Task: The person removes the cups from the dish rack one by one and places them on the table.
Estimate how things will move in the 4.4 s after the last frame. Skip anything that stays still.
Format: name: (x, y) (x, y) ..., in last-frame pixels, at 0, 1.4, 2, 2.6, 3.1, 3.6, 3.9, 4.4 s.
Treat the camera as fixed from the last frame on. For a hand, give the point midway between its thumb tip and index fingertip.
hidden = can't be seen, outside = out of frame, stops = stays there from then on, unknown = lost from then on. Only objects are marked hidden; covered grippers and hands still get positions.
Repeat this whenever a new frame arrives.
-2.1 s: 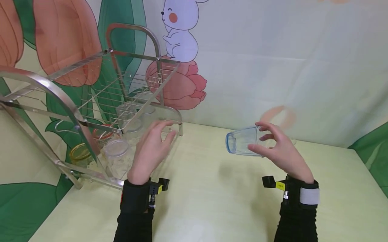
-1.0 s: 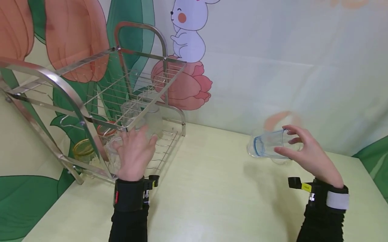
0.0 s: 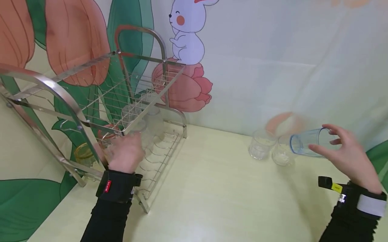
blue tinted cup: (309, 143) (322, 151) (317, 154) (314, 156) (312, 158) stops
clear cup: (118, 156) hidden (135, 151) (152, 147) (160, 146) (166, 147) (170, 147) (177, 148)
left hand: (141, 143) (141, 142) (156, 141) (167, 138) (169, 138) (173, 137) stops
right hand: (297, 133) (305, 137) (298, 141) (296, 143) (294, 144) stops

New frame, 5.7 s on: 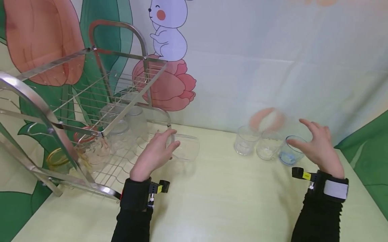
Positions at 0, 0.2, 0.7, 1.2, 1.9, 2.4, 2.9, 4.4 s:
clear cup: (184, 147) (188, 147) (202, 149) (208, 150) (215, 147) (221, 147) (223, 143) (226, 142)
left hand: (175, 135) (179, 135) (193, 137) (197, 137) (201, 136) (206, 136) stops
right hand: (276, 128) (268, 128) (248, 132) (236, 134) unknown

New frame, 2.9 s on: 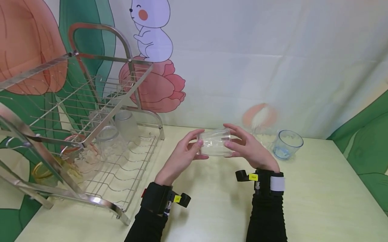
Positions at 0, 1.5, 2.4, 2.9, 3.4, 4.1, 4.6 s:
clear cup: (215, 143) (218, 141) (231, 145) (237, 147) (237, 148) (240, 153) (241, 155)
left hand: (199, 135) (200, 136) (189, 133) (180, 127) (172, 126) (143, 121) (129, 123)
right hand: (216, 133) (220, 131) (227, 134) (226, 140) (225, 141) (228, 142) (228, 143)

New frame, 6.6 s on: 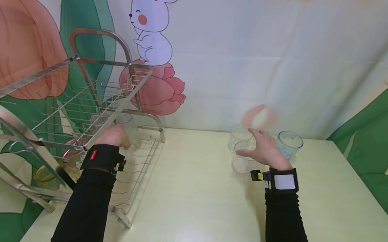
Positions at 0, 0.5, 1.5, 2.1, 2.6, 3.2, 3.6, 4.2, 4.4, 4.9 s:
clear cup: (116, 142) (133, 141) (174, 141) (196, 140) (207, 140) (210, 139) (208, 139) (208, 139) (207, 140) (204, 140)
right hand: (233, 138) (236, 136) (232, 135) (224, 136) (220, 137) (217, 136) (216, 135) (212, 134) (211, 135) (208, 134)

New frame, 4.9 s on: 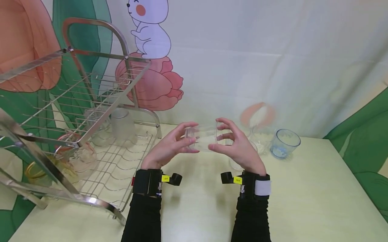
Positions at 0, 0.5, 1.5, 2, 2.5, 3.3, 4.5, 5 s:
clear cup: (202, 136) (203, 135) (221, 136) (237, 135) (253, 138) (271, 146) (272, 153) (266, 156)
left hand: (193, 132) (193, 129) (181, 117) (163, 110) (152, 106) (139, 107) (130, 115) (130, 116)
right hand: (207, 131) (206, 129) (221, 131) (235, 131) (248, 133) (262, 140) (259, 146) (252, 149)

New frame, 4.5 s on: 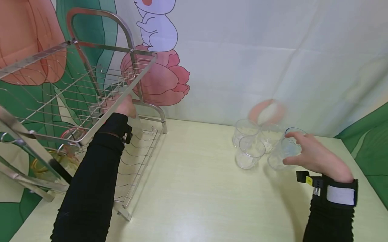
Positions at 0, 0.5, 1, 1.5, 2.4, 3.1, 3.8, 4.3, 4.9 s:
clear cup: (282, 153) (275, 156) stops
frosted cup: (132, 121) (132, 121) (132, 121) (133, 121) (134, 122) (141, 121) (154, 117) (170, 119) (189, 125)
right hand: (268, 145) (260, 147) (256, 148) (256, 147) (261, 141) (274, 137) (260, 135) (254, 133) (239, 130)

